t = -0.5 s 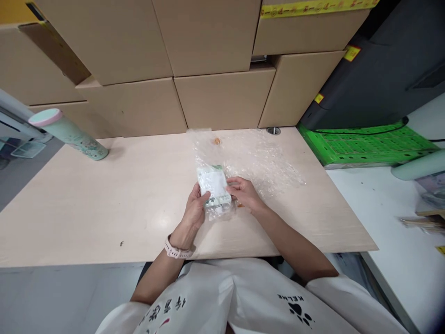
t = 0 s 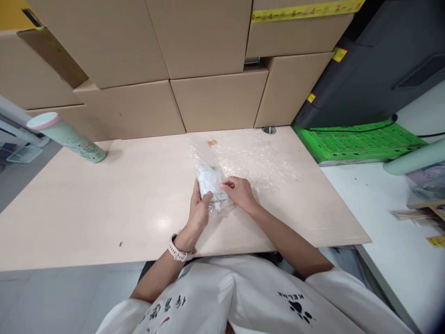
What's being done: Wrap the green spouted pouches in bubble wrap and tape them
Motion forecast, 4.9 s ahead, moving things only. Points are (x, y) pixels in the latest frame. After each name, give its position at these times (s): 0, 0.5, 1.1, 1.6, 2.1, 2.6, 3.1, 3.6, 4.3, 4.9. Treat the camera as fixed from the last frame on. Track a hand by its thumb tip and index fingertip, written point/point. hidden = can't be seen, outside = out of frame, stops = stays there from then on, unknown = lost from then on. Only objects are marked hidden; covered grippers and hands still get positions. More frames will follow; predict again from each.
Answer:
green spouted pouch: (211, 185) (230, 177) (237, 177) (237, 179) (235, 189) (243, 183) (233, 188) (221, 189) (222, 206) (225, 182)
clear bubble wrap sheet: (238, 169) (243, 166) (251, 168) (251, 171) (239, 176) (237, 173) (230, 179) (217, 166) (221, 208) (226, 188)
left hand: (215, 190)/(203, 174) (247, 204)/(236, 177) (246, 191)/(246, 174) (242, 195)/(236, 175) (240, 200)/(234, 179) (258, 197)/(250, 180) (231, 182)/(225, 173) (221, 185)/(220, 178) (204, 187)/(223, 177) (221, 180)/(221, 176)
right hand: (223, 186)/(221, 187) (232, 191)/(232, 194) (252, 196)/(249, 192) (248, 190)/(241, 185) (238, 196)/(231, 196) (257, 187)/(253, 189) (243, 192)/(242, 194) (229, 191)/(226, 174) (227, 213)/(228, 207) (231, 180)/(248, 154)

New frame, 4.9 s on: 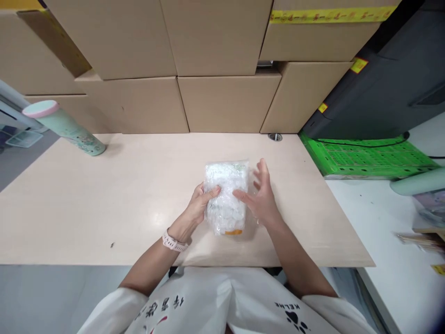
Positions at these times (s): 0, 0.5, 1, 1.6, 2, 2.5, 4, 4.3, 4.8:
green spouted pouch: (227, 190) (223, 183) (220, 184) (218, 185) (212, 188) (212, 190) (184, 192) (200, 189) (201, 188)
clear bubble wrap sheet: (227, 197) (223, 189) (220, 189) (218, 189) (217, 187) (224, 165) (241, 181) (253, 180) (253, 180)
left hand: (222, 188)/(223, 182) (222, 184)/(214, 164) (226, 189)/(219, 168) (205, 181)/(203, 173) (203, 172)/(212, 179) (206, 188)/(207, 175) (179, 174)/(176, 176) (182, 178)/(181, 177) (191, 184)/(192, 172)
right hand: (233, 189)/(252, 162) (222, 180)/(230, 161) (223, 183)/(216, 169) (234, 176)/(231, 179) (221, 174)/(212, 171) (259, 157)/(252, 159) (253, 188)/(247, 184) (251, 185)/(247, 179) (207, 205)/(206, 187)

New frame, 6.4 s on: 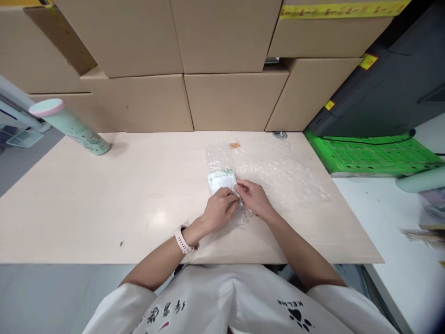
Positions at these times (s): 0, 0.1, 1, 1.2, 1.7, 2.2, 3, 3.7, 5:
green spouted pouch: (222, 185) (223, 185) (228, 190) (228, 190) (228, 190) (235, 187) (244, 183) (240, 184) (232, 173)
clear bubble wrap sheet: (259, 178) (258, 179) (260, 180) (260, 180) (261, 181) (263, 177) (264, 177) (260, 177) (239, 172)
left hand: (236, 202)/(239, 205) (237, 203)/(241, 203) (217, 188)/(215, 174) (216, 188)/(209, 174) (217, 190)/(207, 174) (227, 188)/(221, 173) (255, 218)/(251, 188) (237, 204)/(249, 192) (243, 209)/(242, 180)
right hand: (235, 186)/(233, 189) (237, 186)/(235, 184) (237, 185)/(242, 188) (238, 184)/(242, 187) (243, 185)/(242, 182) (237, 192)/(235, 194) unknown

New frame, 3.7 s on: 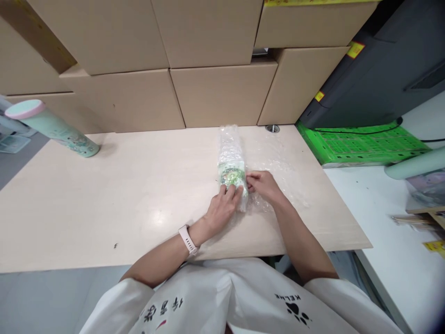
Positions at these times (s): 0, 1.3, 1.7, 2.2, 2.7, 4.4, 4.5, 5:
green spouted pouch: (233, 180) (224, 169) (226, 172) (220, 180) (220, 186) (227, 198) (226, 200) (229, 185)
clear bubble wrap sheet: (253, 172) (232, 167) (226, 164) (221, 174) (221, 180) (224, 194) (228, 203) (231, 195)
left hand: (231, 200)/(242, 188) (236, 205)/(233, 176) (234, 197)/(235, 184) (220, 186)/(210, 169) (222, 190)/(218, 175) (212, 193)/(219, 170) (215, 195)/(218, 173) (213, 189)/(219, 169)
right hand: (248, 178)/(245, 179) (234, 177)/(224, 181) (242, 179)/(240, 179) (236, 192)/(226, 183) (227, 192)/(225, 190) (233, 203)/(229, 198) (234, 203)/(230, 198) (234, 184)/(232, 185)

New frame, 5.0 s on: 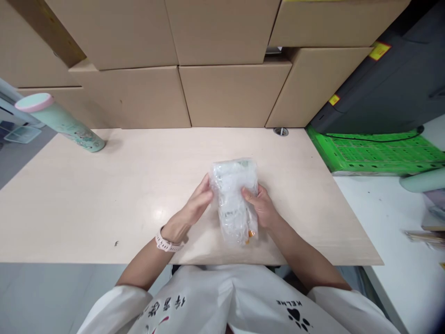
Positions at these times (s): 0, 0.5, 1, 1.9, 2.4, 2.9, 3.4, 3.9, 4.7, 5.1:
green spouted pouch: (234, 190) (229, 189) (230, 186) (227, 185) (243, 186) (237, 189) (215, 185) (212, 181) (215, 190) (213, 190)
clear bubble wrap sheet: (235, 200) (230, 197) (230, 193) (227, 193) (248, 181) (256, 181) (263, 174) (261, 181) (271, 184) (273, 187)
left hand: (217, 194)/(224, 172) (225, 192)/(224, 183) (230, 196)/(224, 171) (223, 194)/(226, 179) (209, 182)/(208, 172) (241, 219)/(246, 207) (213, 186)/(212, 181) (217, 195)/(218, 176) (189, 194)/(193, 179) (200, 192)/(198, 180)
right hand: (240, 190)/(236, 189) (236, 193)/(255, 163) (232, 187)/(237, 183) (232, 190)/(236, 183) (254, 175)/(256, 175) (288, 163)/(279, 159) (327, 158)/(335, 155) (232, 205)/(229, 201) (267, 190)/(268, 193) (218, 213)/(213, 193)

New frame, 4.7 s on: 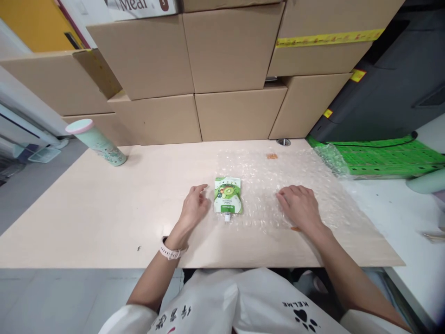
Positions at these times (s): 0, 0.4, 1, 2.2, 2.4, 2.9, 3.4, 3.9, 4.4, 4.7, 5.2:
green spouted pouch: (228, 196) (227, 196) (214, 195) (236, 200) (237, 199) (261, 196) (262, 192) (247, 191) (251, 194) stops
clear bubble wrap sheet: (282, 188) (283, 190) (277, 187) (281, 191) (281, 191) (287, 189) (287, 189) (268, 191) (258, 190) (258, 192) (253, 186)
left hand: (205, 200)/(208, 186) (216, 197)/(213, 187) (216, 200)/(210, 184) (225, 201)/(221, 193) (234, 206)/(228, 196) (273, 226)/(273, 203) (279, 227)/(280, 215) (253, 204)/(246, 191) (265, 222)/(269, 202) (264, 229)/(273, 210) (263, 229)/(269, 221)
right hand: (277, 194)/(279, 198) (234, 217)/(227, 199) (237, 217)/(229, 213) (244, 212)/(236, 209) (243, 214)/(235, 205) (273, 216)/(263, 217) (285, 211)/(278, 205) (260, 216)/(251, 208) (271, 226)/(267, 231) (293, 211)/(291, 206) (273, 208)/(274, 218)

